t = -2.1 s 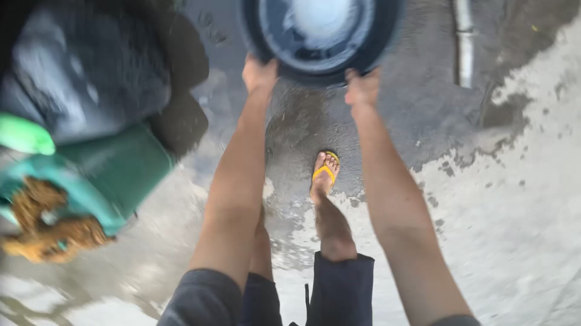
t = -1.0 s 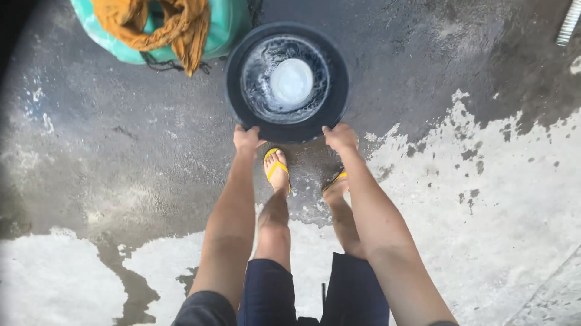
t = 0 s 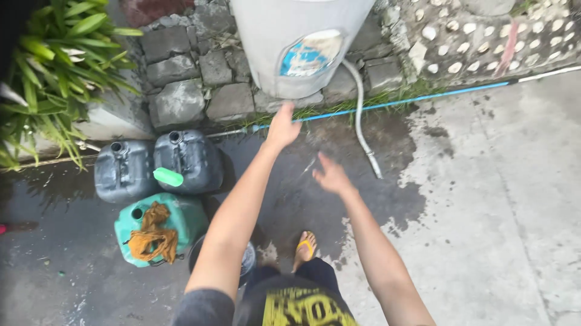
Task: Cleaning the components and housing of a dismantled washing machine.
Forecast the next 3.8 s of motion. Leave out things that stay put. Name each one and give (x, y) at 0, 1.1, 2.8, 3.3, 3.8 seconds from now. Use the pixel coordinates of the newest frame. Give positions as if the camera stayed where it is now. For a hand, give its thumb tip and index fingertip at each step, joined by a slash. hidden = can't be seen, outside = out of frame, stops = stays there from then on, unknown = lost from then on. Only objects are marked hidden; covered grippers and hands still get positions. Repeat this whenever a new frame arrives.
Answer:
white and blue washing machine body: (300, 41) outside (320, 60) (320, 84) (331, 99)
left hand: (296, 118)/(291, 103) outside unknown
right hand: (314, 171)/(320, 152) outside/(351, 6) (369, 124)/(395, 104) (367, 141)/(393, 125) (367, 155)/(397, 141)

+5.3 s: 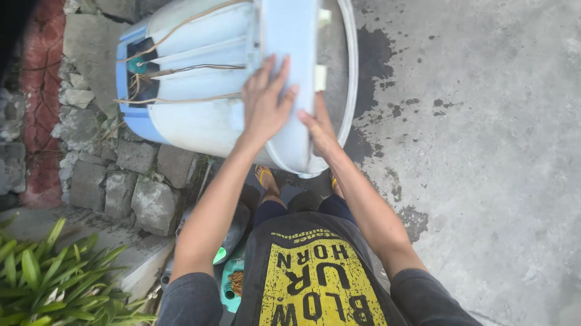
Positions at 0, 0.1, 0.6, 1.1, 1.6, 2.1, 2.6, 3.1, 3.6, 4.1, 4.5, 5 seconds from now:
white and blue washing machine body: (236, 81) (242, 81) (260, 76) (290, 83) (303, 92) (307, 92) (316, 98) (320, 100) (337, 132) (332, 148) (335, 161) (351, 176)
left hand: (298, 90)/(287, 56) (291, 93)/(286, 65) (290, 114)/(272, 79) (337, 143)/(318, 102) (357, 146)/(345, 110) (361, 146)/(353, 113) (359, 152)/(353, 118) (380, 145)/(374, 118) (396, 135)/(392, 108) (391, 146)/(389, 122) (392, 161)/(389, 139) (390, 176)/(384, 159)
right hand: (301, 114)/(316, 84) (314, 115)/(325, 86) (360, 122)/(362, 100) (388, 146)/(381, 133) (394, 151)/(382, 141) (390, 150)/(379, 144) (395, 136)/(416, 127) (391, 137)/(416, 127) (422, 164)/(425, 150) (438, 204)/(436, 198) (426, 185)/(422, 176) (419, 196)/(418, 180)

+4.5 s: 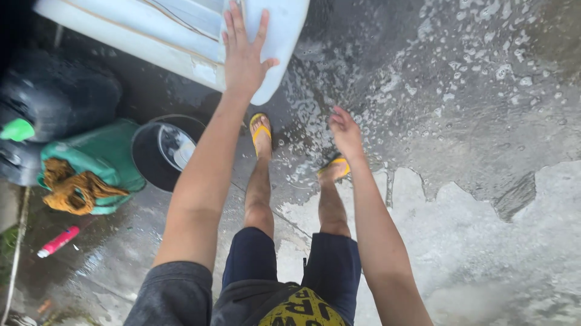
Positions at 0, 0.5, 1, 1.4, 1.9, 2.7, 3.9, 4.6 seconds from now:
round translucent plastic container: (185, 156) (185, 156) (185, 156) (185, 156) (186, 161) (192, 156) (173, 190) (139, 195)
white and blue washing machine body: (182, 32) (216, 79) (241, 92) (236, 73) (187, 114) (40, 53) stops
small white cloth: hidden hidden hidden hidden hidden hidden (199, 175) (118, 189)
left hand: (277, 65)/(266, 12) (269, 89)/(252, 51) (254, 113)/(238, 86) (202, 147)/(177, 128) (204, 168)/(191, 161) (196, 160)/(189, 152) (145, 196)/(144, 178) (127, 207)/(123, 190)
right hand: (333, 124)/(336, 109) (305, 135)/(317, 111) (293, 106)/(317, 73) (280, 80)/(309, 68) (243, 149)/(262, 137) (201, 161)/(194, 138) (198, 187)/(205, 165) (119, 176)/(119, 169)

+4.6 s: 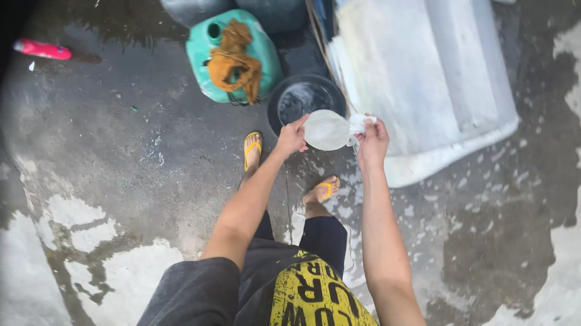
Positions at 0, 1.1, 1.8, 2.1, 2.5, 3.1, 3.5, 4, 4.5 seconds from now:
round translucent plastic container: (326, 130) (343, 126) (468, 128) (493, 151) (489, 169) (534, 113) (548, 96) (357, 142) (292, 119)
small white cloth: (360, 125) (251, 45) stops
left hand: (301, 127)/(308, 114) (321, 111)/(336, 101) (431, 110)/(452, 87) (441, 58)/(444, 29) (464, 118)/(479, 95) (477, 97)/(486, 83) (469, 82)/(479, 63) (348, 81)/(356, 70) (287, 111)/(291, 107)
right hand: (367, 118)/(366, 112) (354, 139)/(365, 120) (472, 141)/(494, 130) (502, 171)/(520, 162) (491, 184)/(512, 184) (503, 122)/(562, 123) (515, 108)/(576, 113) (353, 153)/(376, 142) (299, 120)/(304, 110)

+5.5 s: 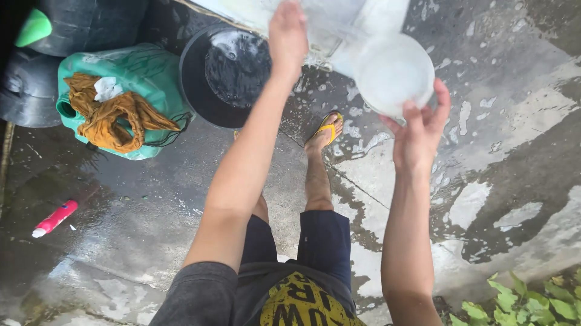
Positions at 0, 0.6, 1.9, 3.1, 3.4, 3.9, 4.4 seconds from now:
round translucent plastic container: (394, 74) outside outside outside outside (252, 54) (235, 79)
white and blue washing machine body: (309, 23) (309, 23) outside outside outside stops
left hand: (293, 8)/(303, 12) outside outside outside outside (265, 70)/(253, 74) (246, 71)/(251, 80)
right hand: (407, 103)/(438, 82) outside outside unknown

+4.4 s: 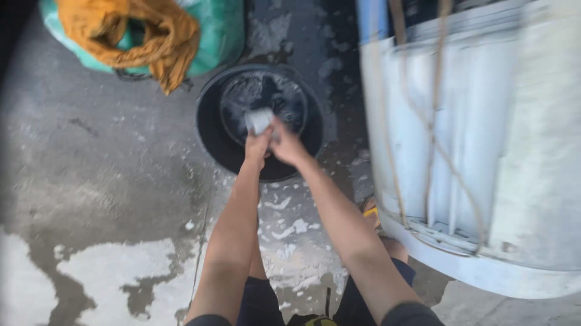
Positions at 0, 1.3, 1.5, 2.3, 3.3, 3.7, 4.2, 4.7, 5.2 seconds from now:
round translucent plastic container: (261, 123) (258, 105) (258, 105) (258, 105) (269, 107) (248, 107) (263, 124) (381, 144) (433, 192)
white and blue washing machine body: (477, 136) (432, 161) (429, 153) (475, 151) (452, 185) (460, 171) (466, 179) (464, 164) (488, 163)
left hand: (272, 127)/(259, 126) (371, 116)/(368, 108) (377, 113)/(371, 109) (487, 138)/(484, 105) (270, 107)/(261, 96) (256, 108)/(253, 78) (253, 129)/(250, 110) (369, 159)/(373, 121) (421, 200)/(428, 164)
right hand: (269, 141)/(272, 118) (408, 211)/(404, 203) (406, 216)/(402, 206) (528, 215)/(512, 202) (492, 199)/(544, 201) (489, 193)/(569, 201) (489, 199)/(573, 205) (507, 184)/(579, 187) (525, 185)/outside

